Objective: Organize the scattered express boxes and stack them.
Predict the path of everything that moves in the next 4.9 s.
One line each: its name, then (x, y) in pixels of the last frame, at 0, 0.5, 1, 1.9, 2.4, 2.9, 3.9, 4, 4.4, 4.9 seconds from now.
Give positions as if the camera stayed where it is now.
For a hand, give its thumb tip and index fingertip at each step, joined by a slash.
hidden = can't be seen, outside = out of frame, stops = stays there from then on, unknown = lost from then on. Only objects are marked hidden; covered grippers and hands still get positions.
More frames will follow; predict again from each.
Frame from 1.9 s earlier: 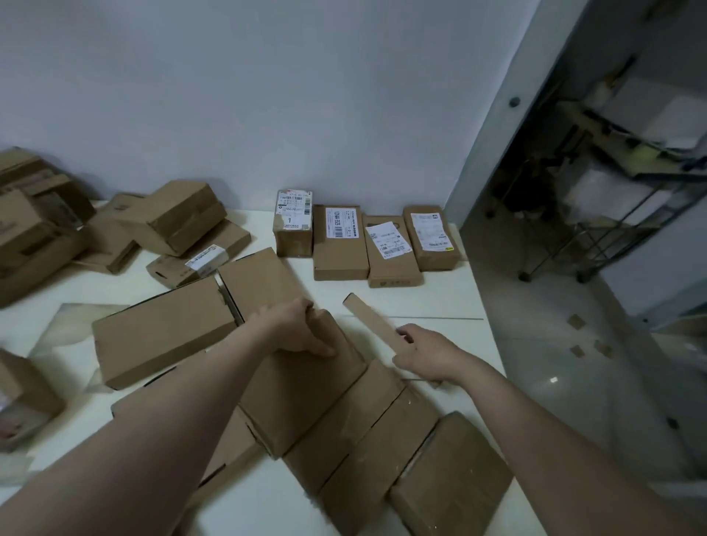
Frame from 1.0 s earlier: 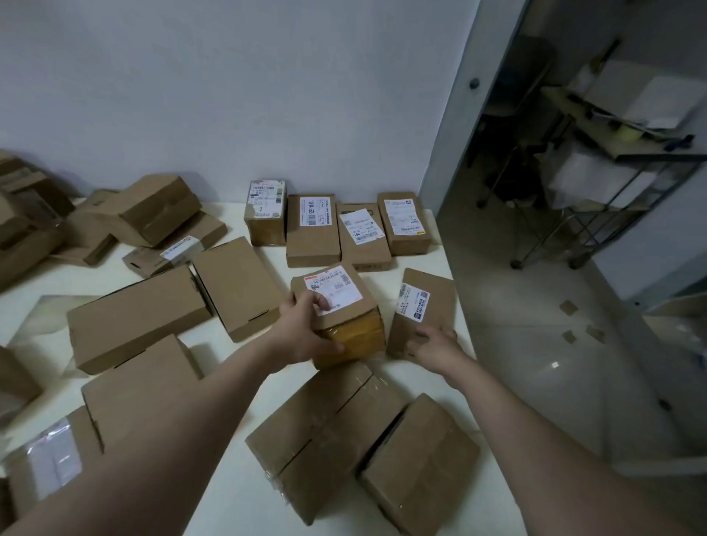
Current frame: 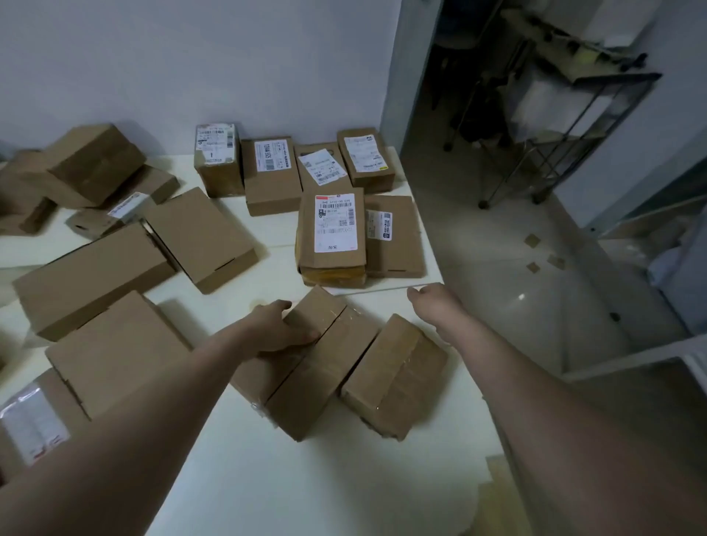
taped box with blue print: (307, 360) (310, 361) (316, 338) (337, 385) (332, 351) (304, 342) stops
worn box with blue-edged label: (394, 376) (394, 389) (390, 365) (411, 344) (418, 316) stops
flat 12V4A adapter box: (94, 279) (94, 279) (94, 279) (94, 279) (94, 279) (95, 271) (125, 262) (133, 260) (169, 256) (186, 261)
flat 12V4A adapter box: (201, 238) (201, 238) (201, 238) (201, 238) (201, 238) (204, 231) (234, 248) (232, 247) (262, 247) (279, 249)
left hand: (322, 328)/(287, 302) (310, 361)/(292, 327) (231, 384)/(261, 329) (350, 439)/(298, 341) (217, 318)/(175, 274) (109, 296)/(79, 249) (92, 239)/(93, 239) (119, 275)/(101, 234) (145, 283)/(138, 254) (122, 221)/(57, 203)
right hand: (405, 287)/(411, 307) (353, 355)/(397, 339) (390, 351)/(424, 310) (408, 361)/(437, 314) (299, 294)/(306, 271) (184, 277)/(214, 245) (195, 246)/(238, 217) (176, 266)/(231, 221) (246, 263)/(264, 227) (198, 223)/(197, 203)

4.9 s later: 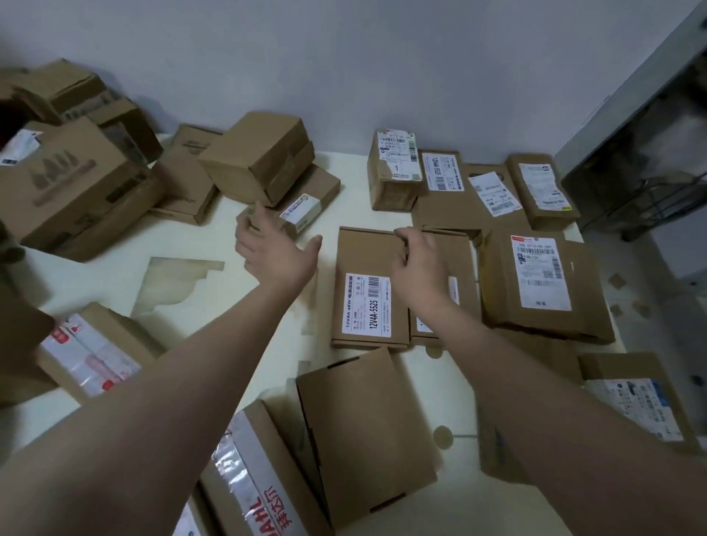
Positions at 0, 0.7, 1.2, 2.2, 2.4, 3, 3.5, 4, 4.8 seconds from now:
chunky cardboard box: (258, 156) (266, 146) (274, 161) (280, 164) stops
small slim box with wraparound label: (298, 204) (312, 162) (331, 176) (339, 177) (343, 183) stops
square tuck-flap box: (367, 433) (367, 433) (367, 433) (367, 433) (367, 433) (376, 442) (452, 459) (450, 445) (444, 417)
box with AYLDAHL tape: (256, 477) (256, 477) (256, 477) (256, 477) (256, 477) (256, 477) (256, 477) (270, 509) (302, 429)
left hand: (317, 235)/(255, 205) (261, 152)/(241, 167) (254, 141)/(224, 153) (267, 183)/(230, 178) (280, 244)/(247, 230) (311, 344)/(312, 383) (410, 447)/(401, 436) (325, 491)/(300, 441) (236, 376)/(230, 347)
right hand: (402, 253)/(398, 228) (301, 173)/(322, 167) (298, 216)/(308, 199) (333, 219)/(332, 200) (350, 230)/(341, 212) (399, 346)/(408, 352) (505, 453)/(509, 405) (449, 504)/(436, 462) (351, 385)/(329, 380)

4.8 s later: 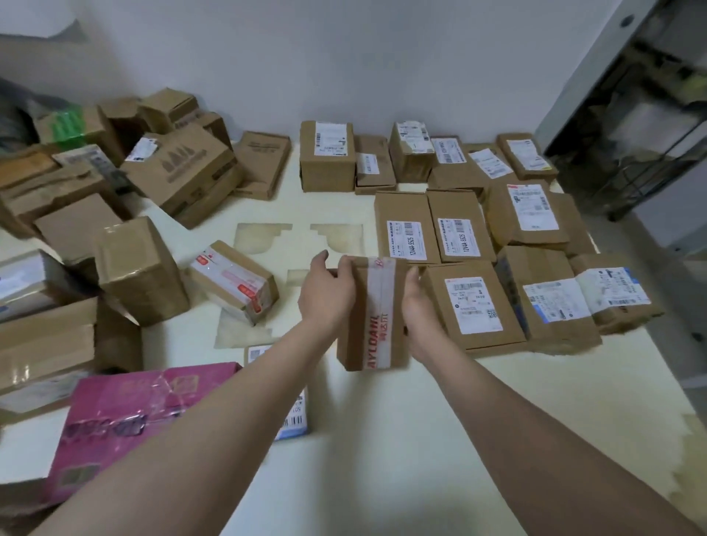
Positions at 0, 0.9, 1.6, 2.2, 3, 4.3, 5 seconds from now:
box with AYLDAHL tape: (376, 313) (409, 329) (420, 312) (420, 312) hidden hidden hidden
small box covered by blue-white label: (285, 398) (285, 398) (363, 325) stops
small box with red-white tape: (233, 281) (233, 281) (233, 281) (266, 237) (325, 204) stops
box with sailboat logo: (186, 174) (186, 174) (186, 174) (186, 174) (188, 167) (227, 180) (282, 223)
flat box with printed text: (260, 165) (260, 165) (260, 165) (260, 165) (256, 156) (248, 145) (248, 145)
left hand: (342, 251)/(327, 249) (343, 349)/(309, 313) (337, 296)/(310, 279) (235, 222)/(220, 208) (224, 158)/(173, 117) (217, 143)/(223, 174) (253, 176)/(224, 172)
right hand: (412, 264)/(390, 280) (383, 305)/(377, 298) (353, 296)/(356, 278) (256, 247)/(289, 213) (258, 181)/(267, 166) (265, 142)/(278, 156) (304, 157)/(302, 147)

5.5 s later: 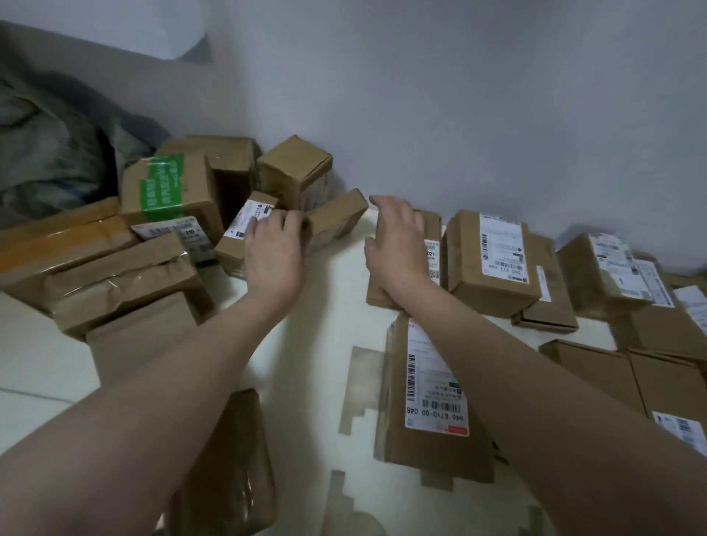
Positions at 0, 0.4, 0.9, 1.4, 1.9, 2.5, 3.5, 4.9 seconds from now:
small box with red-marked label: (331, 220) (367, 199) (376, 227) (348, 226) (344, 233) stops
small cube box: (295, 171) (296, 171) (318, 191) (301, 192) (293, 202) stops
small narrow labelled box: (243, 230) (243, 230) (243, 230) (243, 230) (247, 237) (332, 321) (359, 343) (359, 343)
tall clear-taped box: (226, 470) (226, 470) (226, 470) (226, 470) (226, 470) (226, 470) outside outside
left hand: (294, 244)/(294, 220) (291, 187)/(255, 159) (312, 179)/(273, 140) (300, 206)/(309, 193) (266, 248)/(244, 216) (326, 323)/(326, 312) (236, 461)/(248, 445) outside
right hand: (374, 237)/(373, 196) (387, 218)/(402, 210) (400, 229)/(408, 231) (365, 240)/(369, 242) (349, 266)/(356, 245) (365, 301)/(381, 266) (271, 511)/(284, 478) outside

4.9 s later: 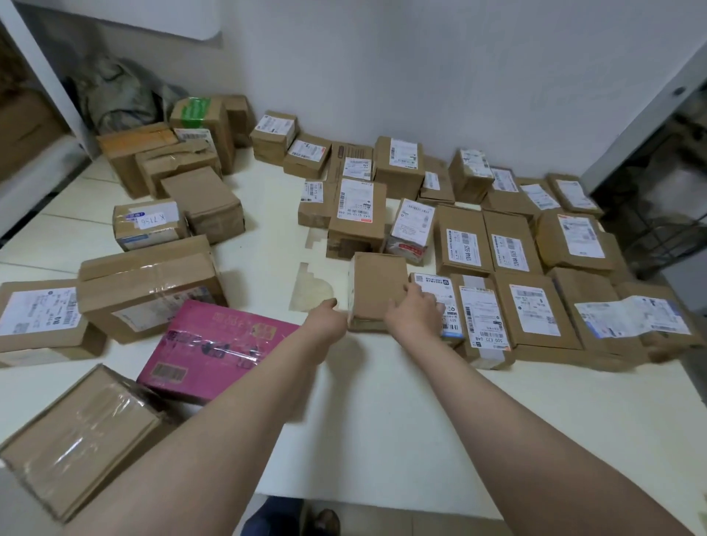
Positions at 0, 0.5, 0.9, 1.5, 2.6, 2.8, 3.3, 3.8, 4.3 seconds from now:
tall clear-taped box: (378, 291) (384, 281) (400, 275) stops
pink box: (219, 351) (219, 351) (219, 351) (227, 356) (298, 355) (320, 306) (297, 306) (335, 298) (312, 313)
medium clear-taped box: (83, 440) (83, 440) (83, 440) (83, 440) (202, 359) (213, 338) (212, 317) (281, 295) (292, 290)
left hand: (338, 319)/(334, 298) (361, 300)/(364, 279) (318, 296)/(321, 265) (200, 374)/(158, 302) (203, 389)/(243, 315) (204, 372)/(245, 301) (207, 352)/(227, 271) (267, 340)/(281, 308) (228, 287)/(238, 245)
right hand: (392, 296)/(406, 285) (388, 295)/(406, 286) (351, 306)/(357, 288) (236, 425)/(242, 329) (283, 371)/(346, 355) (308, 346)/(362, 335) (354, 334)/(355, 330) (341, 319)/(359, 309) (334, 259)/(325, 250)

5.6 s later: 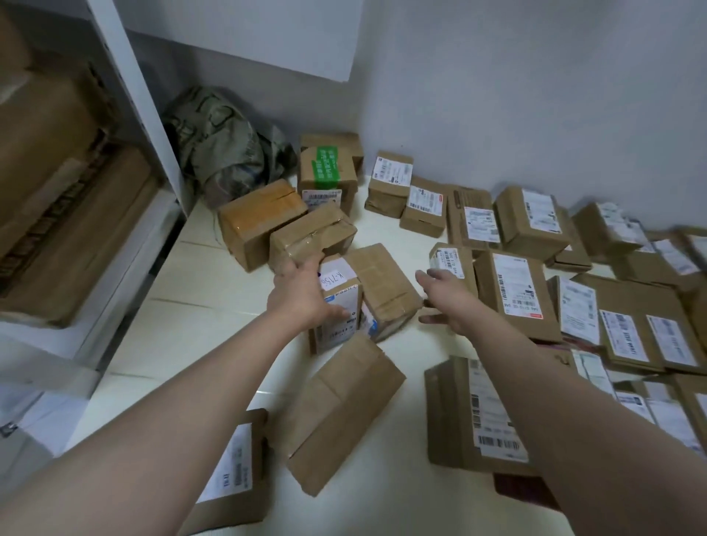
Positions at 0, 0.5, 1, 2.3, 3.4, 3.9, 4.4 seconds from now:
small box marked K-7156: (335, 301) (361, 291) (392, 285) (429, 316) stops
plain box with blue-cornered label: (382, 290) (411, 261) (412, 237) stops
taped box marked 7780: (313, 235) (313, 235) (313, 235) (347, 272) (358, 296) stops
box with orange tape: (262, 221) (262, 221) (262, 221) (262, 221) (271, 227) (247, 249) (289, 284)
box with green tape: (327, 177) (327, 177) (327, 177) (327, 177) (326, 193) (335, 216) (333, 214)
left hand: (350, 313)/(319, 249) (372, 300)/(347, 238) (404, 274)/(360, 248) (327, 268)/(313, 245) (307, 235)/(281, 189) (292, 249)/(242, 200) (287, 272)/(248, 263)
right hand: (416, 271)/(424, 272) (424, 274)/(436, 270) (435, 265)/(433, 265) (350, 253)/(376, 259) (334, 211)/(350, 171) (367, 211)/(380, 206) (322, 262)/(319, 250)

